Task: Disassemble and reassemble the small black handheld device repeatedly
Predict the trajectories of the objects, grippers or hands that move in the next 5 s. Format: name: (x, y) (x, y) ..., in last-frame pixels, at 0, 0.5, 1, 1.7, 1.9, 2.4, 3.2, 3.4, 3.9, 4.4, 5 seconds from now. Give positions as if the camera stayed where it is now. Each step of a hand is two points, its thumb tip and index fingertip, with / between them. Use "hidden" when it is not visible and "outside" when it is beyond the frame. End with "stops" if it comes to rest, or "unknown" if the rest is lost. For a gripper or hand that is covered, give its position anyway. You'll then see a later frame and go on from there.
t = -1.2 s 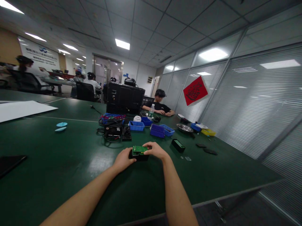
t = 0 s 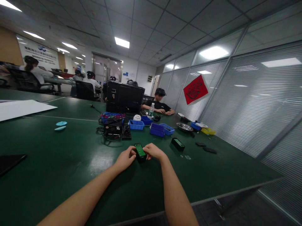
small black device casing: (141, 154) (140, 151) (140, 151) (145, 145) (143, 143) (138, 145) (135, 147) (135, 149) (132, 148) (121, 148) (98, 145)
left hand: (134, 156)/(136, 149) (136, 164)/(139, 151) (137, 165)/(138, 150) (136, 164)/(139, 153) (137, 164)/(139, 154) (137, 163)/(139, 155) (134, 151)/(130, 142) (136, 157)/(133, 142) (131, 154)/(129, 143) (120, 153)/(118, 144) (97, 149)/(93, 142)
right hand: (142, 148)/(145, 153) (140, 147)/(142, 150) (139, 147)/(142, 144) (144, 144)/(150, 141) (145, 149)/(148, 144) (139, 146)/(143, 143) (140, 143)/(140, 146) (139, 143)/(139, 141) (139, 143)/(138, 146) (139, 144)/(138, 146) (144, 140)/(142, 142)

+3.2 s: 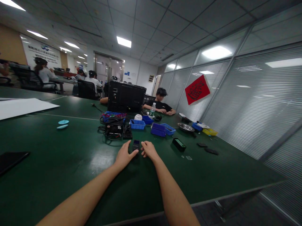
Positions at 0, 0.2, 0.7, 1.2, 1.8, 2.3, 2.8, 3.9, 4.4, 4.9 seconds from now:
small black device casing: (136, 147) (136, 149) (133, 147) (122, 147) (99, 144) (71, 139) (69, 139) (62, 138) (65, 140) (68, 140)
left hand: (135, 150)/(131, 141) (137, 156)/(134, 142) (132, 153)/(130, 143) (121, 152)/(119, 143) (98, 148)/(94, 141) (73, 143)/(63, 138) (71, 141)/(62, 140) (65, 142)/(55, 141) (66, 145)/(57, 141) (69, 146)/(60, 143)

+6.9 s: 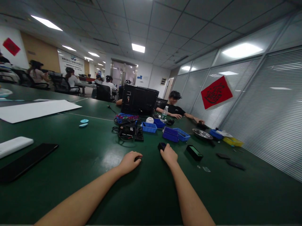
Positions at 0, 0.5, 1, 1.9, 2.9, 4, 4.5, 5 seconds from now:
small black device casing: (162, 148) (167, 147) (173, 141) (144, 150) (142, 152) stops
green circuit board module: hidden hidden (169, 150) (169, 150) (162, 148) (161, 149) stops
left hand: (140, 160)/(143, 157) (140, 161)/(143, 158) (140, 162)/(143, 158) (141, 159)/(145, 155) (139, 159)/(143, 153) (142, 163)/(141, 148) stops
right hand: (162, 150)/(167, 146) (167, 150)/(170, 149) (172, 143)/(179, 138) (148, 149)/(145, 149) (162, 149)/(165, 147) (161, 150)/(166, 150) stops

